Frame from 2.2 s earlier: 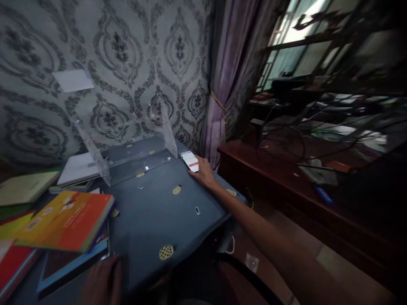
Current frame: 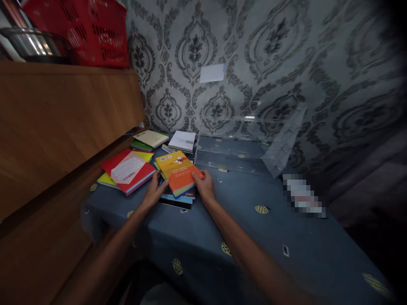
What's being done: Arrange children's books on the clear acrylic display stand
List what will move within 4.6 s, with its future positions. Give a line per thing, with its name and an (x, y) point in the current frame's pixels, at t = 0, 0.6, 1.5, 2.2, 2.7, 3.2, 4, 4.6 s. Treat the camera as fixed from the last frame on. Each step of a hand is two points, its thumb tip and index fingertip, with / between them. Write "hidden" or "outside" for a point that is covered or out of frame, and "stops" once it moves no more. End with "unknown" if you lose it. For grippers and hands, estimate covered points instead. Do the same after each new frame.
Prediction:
left hand: (168, 178)/(162, 169) (167, 180)/(164, 173) (167, 180)/(164, 173) (167, 180)/(164, 173) (167, 180)/(162, 170) (145, 181)/(147, 172) (144, 177)/(144, 167) (149, 166)/(148, 164)

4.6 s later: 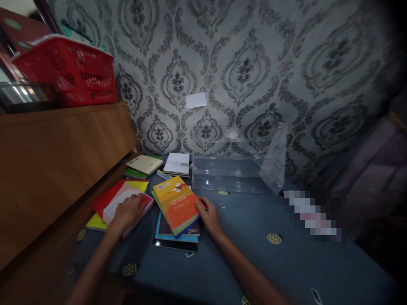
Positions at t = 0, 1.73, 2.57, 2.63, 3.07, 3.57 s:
left hand: (143, 201)/(143, 197) (150, 174)/(147, 163) (162, 172)/(164, 166) (162, 172)/(165, 166) (146, 183)/(150, 178) (143, 195)/(147, 192)
right hand: (196, 200)/(192, 200) (195, 198)/(194, 201) (199, 202)/(199, 199) (204, 208)/(205, 202) (224, 239)/(219, 238) (204, 211)/(201, 204)

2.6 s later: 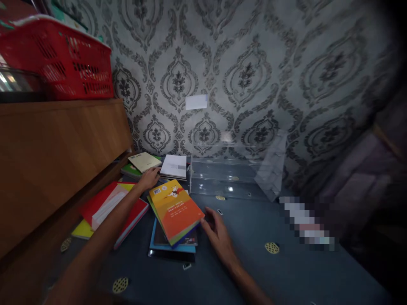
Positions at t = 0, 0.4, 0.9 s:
left hand: (159, 176)/(161, 169) (142, 188)/(146, 182) (137, 201)/(142, 197)
right hand: (204, 218)/(204, 210) (226, 254)/(218, 251) (204, 221)/(200, 212)

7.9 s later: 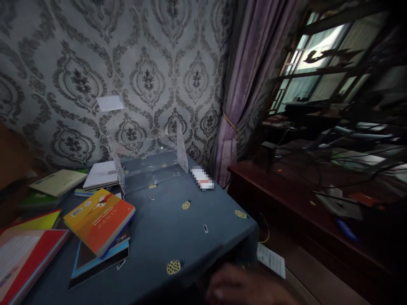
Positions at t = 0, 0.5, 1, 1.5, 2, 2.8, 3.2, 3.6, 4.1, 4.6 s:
orange and yellow children's book: (100, 220) (100, 220) (100, 220) (103, 216) (105, 214) (111, 221) (108, 222) (100, 226) (122, 227) (148, 204)
right hand: (208, 261)/(205, 268) (213, 184)/(210, 185) (169, 202)/(166, 203) (122, 205)/(120, 199) (123, 208)/(122, 199) (130, 238)/(122, 217) (130, 239)/(117, 221) (121, 246)/(111, 225) (141, 236)/(134, 224) (160, 210)/(158, 207)

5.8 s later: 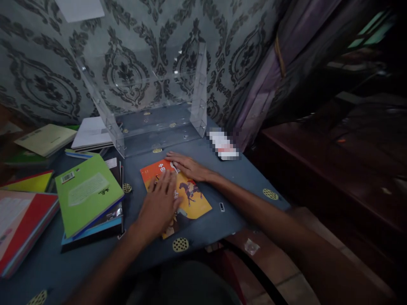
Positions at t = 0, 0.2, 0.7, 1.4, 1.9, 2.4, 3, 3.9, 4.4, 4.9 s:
orange and yellow children's book: (176, 196) (176, 196) (176, 196) (176, 196) (170, 191) (169, 178) (167, 194) (171, 196) stops
left hand: (181, 196)/(178, 178) (210, 232)/(216, 206) (187, 234)/(187, 204) (173, 216)/(161, 187) (148, 181)/(141, 173) (150, 166)/(151, 167) (140, 205)/(150, 192) (145, 216)/(166, 201) (176, 211)/(175, 186) (190, 247)/(200, 220)
right hand: (171, 164)/(163, 159) (172, 163)/(163, 158) (170, 169)/(163, 161) (185, 205)/(178, 186) (186, 208)/(180, 183) (183, 178)/(187, 153) (195, 187)/(181, 183) (152, 189)/(140, 181) (178, 167)/(170, 158) (178, 168)/(171, 159)

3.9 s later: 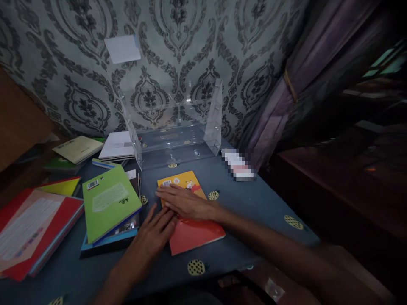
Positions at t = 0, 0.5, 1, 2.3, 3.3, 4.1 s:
left hand: (160, 232)/(182, 218) (192, 230)/(191, 203) (206, 272)/(217, 243) (187, 192)/(194, 181) (162, 193)/(163, 188) (163, 192)/(162, 188)
right hand: (168, 204)/(157, 194) (194, 184)/(185, 174) (193, 185)/(186, 175) (215, 231)/(205, 224) (194, 205)/(186, 200) (195, 187)/(192, 180)

